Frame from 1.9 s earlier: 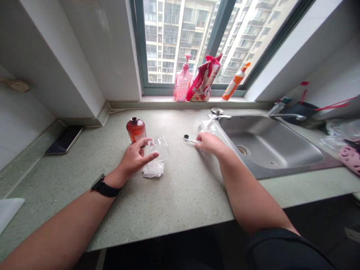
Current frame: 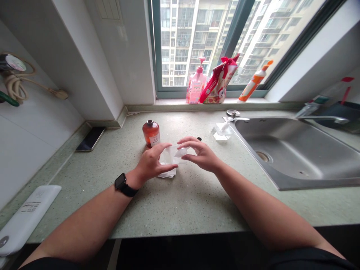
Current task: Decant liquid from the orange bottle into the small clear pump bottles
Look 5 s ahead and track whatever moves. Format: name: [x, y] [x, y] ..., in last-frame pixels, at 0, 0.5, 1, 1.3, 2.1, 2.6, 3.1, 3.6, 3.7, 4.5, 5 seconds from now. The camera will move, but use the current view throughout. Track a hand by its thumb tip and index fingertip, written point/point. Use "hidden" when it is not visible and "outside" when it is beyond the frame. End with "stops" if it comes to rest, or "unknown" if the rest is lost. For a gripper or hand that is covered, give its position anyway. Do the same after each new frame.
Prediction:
clear square bottle: [170, 156] [179, 180] [181, 184] [176, 158] [173, 149] [174, 150] [176, 150] [176, 151] [177, 153] [172, 150] [119, 124]
white pump head with tube: [181, 152] [187, 163] [187, 167] [183, 151] [179, 148] [179, 148] [179, 150] [180, 150] [180, 153] [173, 148] [116, 116]
left hand: [177, 166]/[171, 147] [179, 179]/[180, 161] [179, 183]/[184, 167] [180, 168]/[172, 149] [176, 161]/[168, 140] [176, 163]/[170, 141] [176, 163]/[170, 140] [176, 163]/[170, 141] [177, 165]/[172, 143] [174, 162]/[162, 142] [124, 126]/[109, 121]
right hand: [180, 158]/[177, 151] [190, 172]/[181, 161] [190, 175]/[182, 164] [183, 160]/[181, 151] [189, 147]/[181, 140] [192, 152]/[181, 141] [191, 153]/[180, 142] [183, 155]/[177, 142] [180, 158]/[174, 147] [182, 155]/[180, 141] [200, 132]/[197, 130]

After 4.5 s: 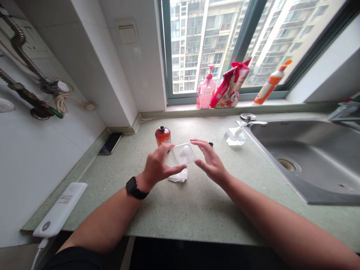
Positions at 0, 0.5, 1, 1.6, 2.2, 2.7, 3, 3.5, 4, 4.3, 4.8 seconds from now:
clear square bottle: [183, 154] [136, 131] [132, 140] stops
clear square bottle: [235, 137] [235, 137] [235, 137] [235, 137] [236, 137] [235, 131] [201, 141] [182, 155] [186, 158] stops
white pump head with tube: [184, 152] [132, 123] [131, 132] stops
white pump head with tube: [241, 128] [241, 128] [241, 128] [241, 128] [244, 128] [245, 124] [209, 134] [187, 148] [190, 154] [191, 156] [192, 157]
left hand: [185, 166]/[174, 147] [139, 132]/[126, 128] [138, 139]/[126, 137] [138, 133]/[126, 129] [182, 171]/[182, 166] [185, 180]/[183, 175] [186, 168]/[182, 150] [187, 164]/[177, 150] [186, 168]/[181, 151] stops
right hand: [193, 160]/[191, 146] [212, 137]/[209, 135] [213, 137]/[206, 137] [216, 135]/[209, 136] [233, 133]/[249, 127] [228, 133]/[243, 124] [198, 148]/[206, 132] [179, 162]/[183, 147] [183, 158]/[191, 156] [183, 159]/[192, 158] [183, 161]/[191, 158]

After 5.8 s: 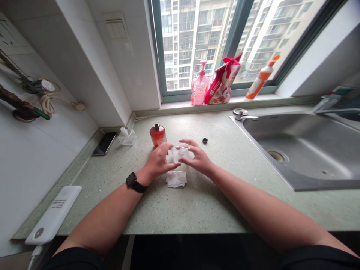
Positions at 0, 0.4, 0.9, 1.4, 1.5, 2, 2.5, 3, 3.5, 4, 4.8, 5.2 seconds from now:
white pump head with tube: [184, 152] [186, 151] [186, 151] [187, 151] [186, 152] [189, 146] [193, 147] [196, 143] [199, 143] [200, 148] [200, 147] [221, 137]
right hand: [178, 160]/[176, 150] [180, 158]/[180, 150] [181, 155]/[181, 151] [181, 154]/[181, 150] [179, 157]/[178, 151] [183, 153]/[180, 145] [189, 153]/[185, 146] [192, 149]/[194, 143] [195, 151]/[198, 144] [197, 154]/[199, 148] [198, 152]/[199, 148] [216, 140]/[217, 138]

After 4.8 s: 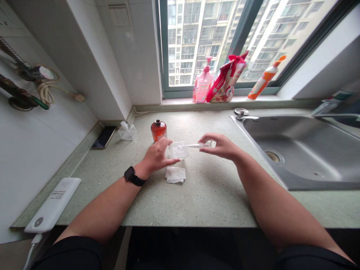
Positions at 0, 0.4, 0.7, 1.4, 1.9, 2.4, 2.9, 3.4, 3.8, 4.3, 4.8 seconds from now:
clear square bottle: [177, 151] [177, 151] [178, 151] [178, 150] [178, 150] [181, 150] [188, 140] [190, 137] [192, 118] [188, 126] [188, 127]
white pump head with tube: [202, 145] [223, 135] [225, 139] [222, 140] stops
orange bottle: [159, 131] [159, 131] [159, 131] [159, 131] [159, 131] [159, 131] [159, 131] [160, 136] [166, 140] stops
left hand: [179, 160]/[173, 146] [179, 159]/[172, 147] [179, 159]/[172, 146] [179, 159]/[173, 146] [179, 159]/[173, 145] [180, 161]/[175, 143] [164, 140]/[149, 125] [165, 141]/[157, 130] [172, 148]/[165, 134] [171, 145]/[163, 131] [170, 147]/[163, 131]
right hand: [199, 150]/[200, 146] [217, 138]/[217, 136] [221, 142]/[220, 141] [220, 141]/[219, 139] [194, 149]/[191, 136] [183, 160]/[183, 144] [188, 149]/[192, 136] [189, 144]/[194, 133] [191, 126]/[197, 115] [188, 133]/[193, 120] [187, 135]/[191, 119]

